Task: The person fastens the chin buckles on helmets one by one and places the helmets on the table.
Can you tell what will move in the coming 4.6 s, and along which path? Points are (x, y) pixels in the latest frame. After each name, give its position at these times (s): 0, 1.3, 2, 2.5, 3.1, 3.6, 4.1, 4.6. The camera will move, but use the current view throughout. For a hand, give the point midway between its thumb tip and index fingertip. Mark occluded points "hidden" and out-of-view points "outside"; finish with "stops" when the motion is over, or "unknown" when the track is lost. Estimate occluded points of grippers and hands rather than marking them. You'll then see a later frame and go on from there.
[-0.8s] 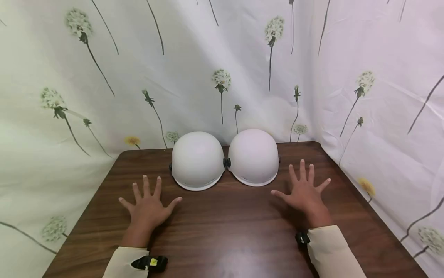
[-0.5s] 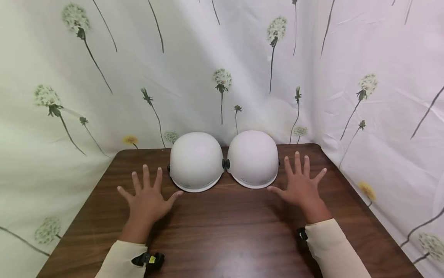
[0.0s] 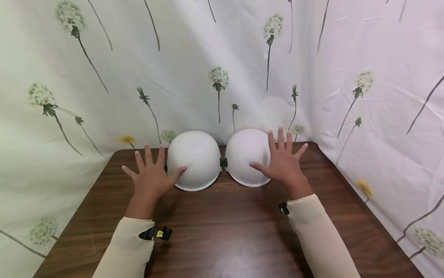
right hand: (251, 146) (206, 141) (203, 147) (198, 154) (197, 157) (196, 160) (192, 162) (191, 159)

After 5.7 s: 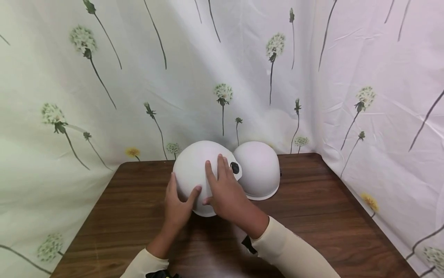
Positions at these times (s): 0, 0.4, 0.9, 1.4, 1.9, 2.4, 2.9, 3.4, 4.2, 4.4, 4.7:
white helmet with black lining: (204, 177) (206, 182) (208, 186) (208, 185) (209, 185) (209, 185) (207, 184) stops
left hand: (178, 178) (177, 184) (179, 187) (178, 185) (184, 176) (188, 178) (187, 176) (184, 177) (183, 176) (182, 176) (185, 177)
right hand: (195, 181) (194, 188) (193, 193) (193, 190) (194, 189) (198, 190) (206, 183) (208, 179) (210, 183) stops

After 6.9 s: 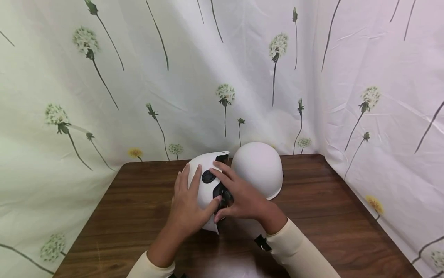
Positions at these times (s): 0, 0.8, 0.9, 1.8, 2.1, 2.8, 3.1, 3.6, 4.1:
white helmet with black lining: (209, 191) (211, 192) (210, 192) (203, 191) (200, 191) (196, 193) stops
left hand: (200, 181) (188, 177) (185, 177) (169, 175) (167, 175) (164, 178) (166, 181) (172, 176) (176, 177)
right hand: (204, 196) (206, 192) (208, 189) (215, 183) (217, 182) (226, 185) (229, 183) (231, 178) (230, 178)

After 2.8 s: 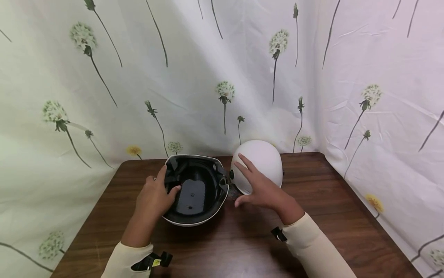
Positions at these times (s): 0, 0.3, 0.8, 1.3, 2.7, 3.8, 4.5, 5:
left hand: (163, 176) (165, 179) (171, 174) (175, 175) (178, 178) (170, 172) (169, 172) (163, 165)

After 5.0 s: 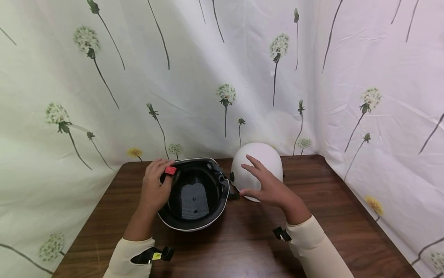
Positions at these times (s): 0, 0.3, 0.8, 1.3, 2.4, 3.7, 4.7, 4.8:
right hand: (231, 179) (230, 181) (227, 182) (225, 181) (223, 183) (221, 189) (226, 186) (226, 185)

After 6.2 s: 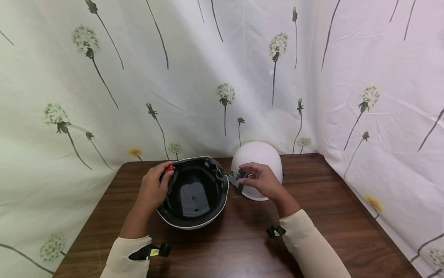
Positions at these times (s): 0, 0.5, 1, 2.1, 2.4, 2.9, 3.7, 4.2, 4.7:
left hand: (164, 166) (166, 167) (167, 169) (169, 172) (170, 172) (172, 174) (175, 175) stops
right hand: (230, 175) (219, 166) (205, 168) (184, 171) (182, 171) (180, 172) (181, 175) stops

